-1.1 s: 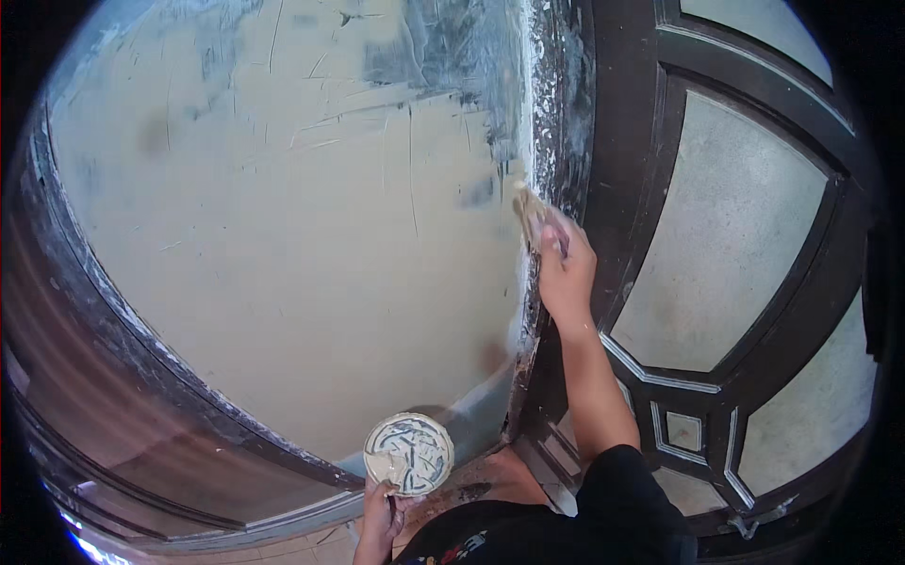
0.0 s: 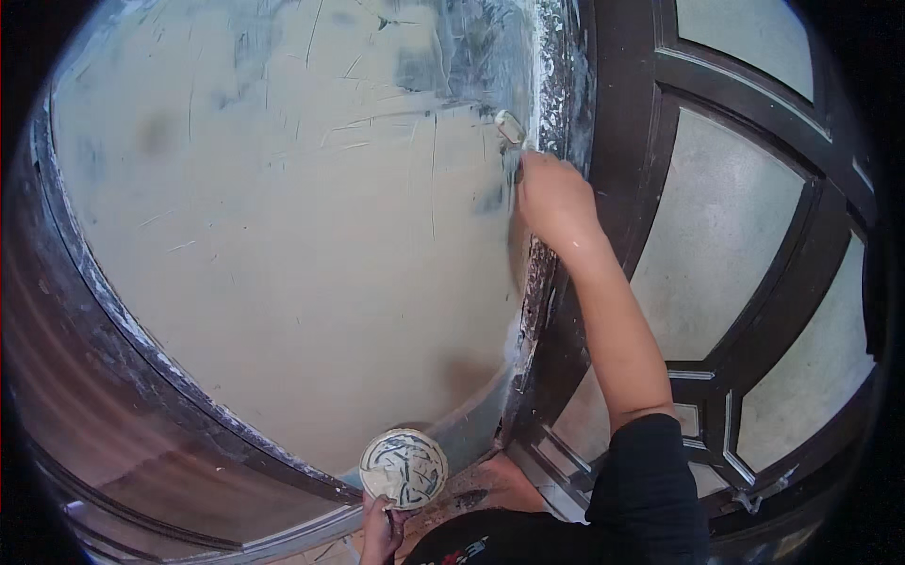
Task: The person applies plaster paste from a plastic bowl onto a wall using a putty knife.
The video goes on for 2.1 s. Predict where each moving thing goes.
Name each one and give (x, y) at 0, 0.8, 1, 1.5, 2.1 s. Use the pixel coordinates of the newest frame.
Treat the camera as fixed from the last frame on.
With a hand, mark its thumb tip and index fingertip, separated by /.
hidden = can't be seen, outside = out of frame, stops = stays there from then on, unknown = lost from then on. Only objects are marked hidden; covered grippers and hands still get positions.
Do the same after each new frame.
wide flat putty knife: (512, 134) (498, 203) (475, 153) (482, 155) (478, 217)
right hand: (533, 179)/(533, 167) (505, 229)/(496, 208) (494, 198)/(482, 170) (499, 207)/(487, 175) (485, 258)/(474, 228)

